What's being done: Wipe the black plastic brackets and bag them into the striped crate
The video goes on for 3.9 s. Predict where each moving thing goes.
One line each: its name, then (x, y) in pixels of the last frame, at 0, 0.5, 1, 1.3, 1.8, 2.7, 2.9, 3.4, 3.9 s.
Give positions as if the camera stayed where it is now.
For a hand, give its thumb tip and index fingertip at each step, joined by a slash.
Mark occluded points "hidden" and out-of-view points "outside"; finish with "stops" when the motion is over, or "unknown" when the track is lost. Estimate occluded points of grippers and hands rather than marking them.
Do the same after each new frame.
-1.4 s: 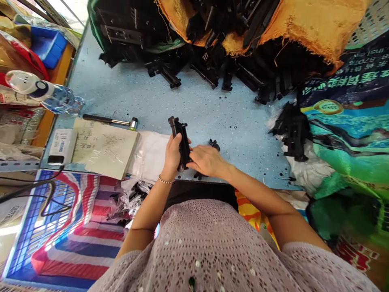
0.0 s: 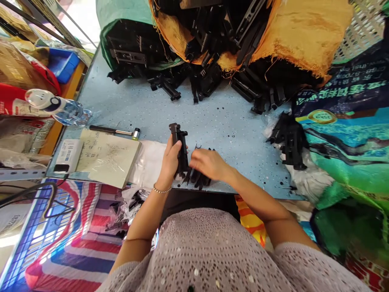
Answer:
black plastic bracket: (180, 149) (188, 163) hidden hidden hidden hidden hidden hidden hidden
black plastic bracket: (244, 89) (244, 84) (185, 139) (188, 150) (181, 162) hidden hidden hidden hidden
black plastic bracket: hidden hidden hidden hidden hidden (192, 150) (180, 152) (185, 153) (189, 164)
left hand: (182, 141)/(183, 136) (189, 157)/(186, 146) (191, 138)/(179, 125) (191, 148)/(189, 137) (182, 155)/(178, 149) (196, 146)/(194, 141) (182, 144)/(181, 140) (182, 146)/(185, 146) (172, 164)/(174, 159)
right hand: (187, 158)/(193, 164) (251, 91)/(253, 87) (194, 155)/(192, 149) (193, 134)/(197, 142) (237, 114)/(237, 114) (197, 137)/(201, 147) (185, 170)/(192, 174) (220, 157)/(217, 145) (192, 178)/(191, 165)

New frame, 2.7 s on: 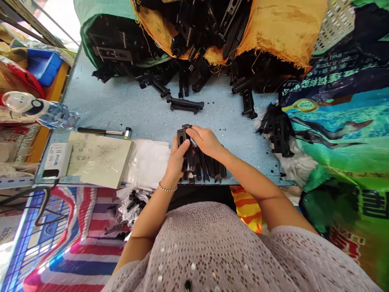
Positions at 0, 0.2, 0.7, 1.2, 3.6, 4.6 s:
black plastic bracket: (184, 146) (172, 148) (178, 150) (182, 160) hidden hidden
left hand: (187, 141)/(186, 137) (174, 140)/(173, 137) (175, 143)/(178, 143) (165, 161)/(168, 156) (146, 230)/(145, 231) unknown
right hand: (188, 133)/(193, 142) (178, 165)/(186, 169) (213, 151)/(209, 140) (186, 173)/(185, 161) (191, 153)/(191, 144) (188, 156)/(185, 147)

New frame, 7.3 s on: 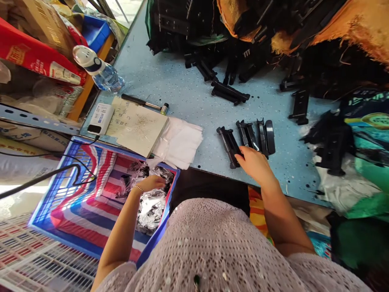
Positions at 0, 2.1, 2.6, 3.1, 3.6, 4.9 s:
black plastic bracket: (248, 136) (244, 140) (217, 131) (196, 128) (191, 152) hidden
black plastic bracket: (267, 137) (267, 137) (267, 137) (267, 137) (267, 137) (250, 150)
right hand: (236, 155)/(236, 153) (249, 149)/(253, 139) (217, 143)/(213, 142) (195, 137)/(195, 137) (195, 158)/(193, 161) (264, 153)/(258, 145)

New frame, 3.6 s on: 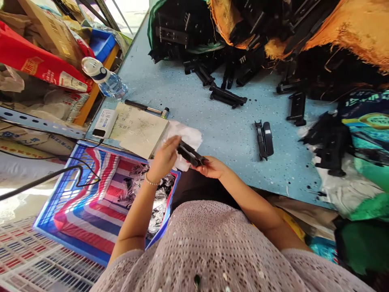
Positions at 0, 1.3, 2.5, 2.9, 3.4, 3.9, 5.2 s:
black plastic bracket: (264, 140) (250, 152) (203, 125) (195, 129) (193, 130) (191, 140) hidden
black plastic bracket: (228, 97) (228, 97) (228, 97) (228, 97) (228, 97) (228, 97) (218, 117)
left hand: (175, 151)/(185, 138) (169, 185)/(168, 185) (188, 145)/(183, 145) (172, 144)/(177, 143) (168, 143)/(176, 132) (188, 161)/(200, 145) (189, 165)/(193, 159)
right hand: (195, 160)/(193, 162) (263, 154)/(257, 147) (203, 136)/(201, 138) (197, 143)/(197, 141) (194, 143)/(194, 140) (192, 155)/(191, 148) (222, 115)/(219, 121)

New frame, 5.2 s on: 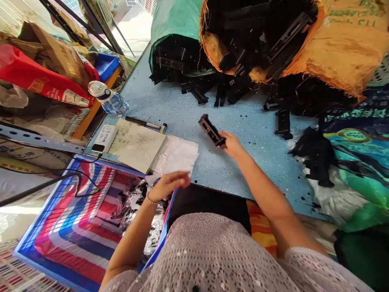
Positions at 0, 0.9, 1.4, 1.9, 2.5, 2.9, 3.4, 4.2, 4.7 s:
black plastic bracket: (212, 131) (211, 151) (222, 139) (222, 159) (245, 165) stops
black plastic bracket: (283, 123) (283, 123) (283, 123) (283, 123) (210, 152) (202, 149) (218, 163) (221, 163) hidden
black plastic bracket: hidden hidden hidden hidden hidden (248, 86) (244, 83) (216, 135) (216, 155)
left hand: (186, 178)/(189, 172) (213, 148)/(208, 142) (217, 152)/(201, 131) (214, 151)/(207, 140) (223, 143)/(221, 138) (209, 137)/(207, 136) (220, 157)/(212, 149) (212, 134)/(211, 131) (215, 166)/(208, 151)
right hand: (216, 130)/(213, 135) (214, 169)/(217, 176) (216, 166)/(216, 175) (252, 127)/(246, 127) (231, 150)/(227, 156) (208, 165)/(212, 167) (231, 95)/(234, 94) (217, 131)/(217, 142) (223, 95)/(228, 95)

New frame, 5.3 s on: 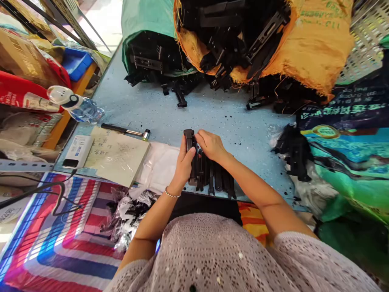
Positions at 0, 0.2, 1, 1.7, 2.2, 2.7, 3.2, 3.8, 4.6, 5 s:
black plastic bracket: (190, 152) (183, 153) (199, 171) hidden hidden hidden hidden hidden hidden hidden
black plastic bracket: (179, 94) (179, 94) (175, 116) (189, 160) (194, 166) (208, 160) (177, 149) (174, 171) (136, 224) hidden
black plastic bracket: hidden hidden hidden hidden hidden hidden (208, 164) (208, 164) (208, 164) (200, 167)
clear plastic bag: hidden hidden hidden hidden hidden hidden (165, 172) (161, 165) (143, 213) hidden
left hand: (193, 145)/(186, 132) (186, 143)/(179, 132) (168, 138)/(170, 131) (194, 150)/(195, 154) (197, 158)/(202, 161) (175, 171)/(172, 173) (166, 171)/(166, 169) (162, 183)/(171, 166) (128, 241)/(138, 229) (143, 201)/(143, 200)
right hand: (195, 133)/(198, 140) (192, 143)/(195, 153) (189, 121)/(187, 131) (193, 176)/(195, 178) (228, 164)/(222, 153) (217, 172)/(211, 168) (180, 159)/(178, 163) (178, 179)/(178, 186) (188, 190)/(185, 184) (209, 175)/(210, 168)

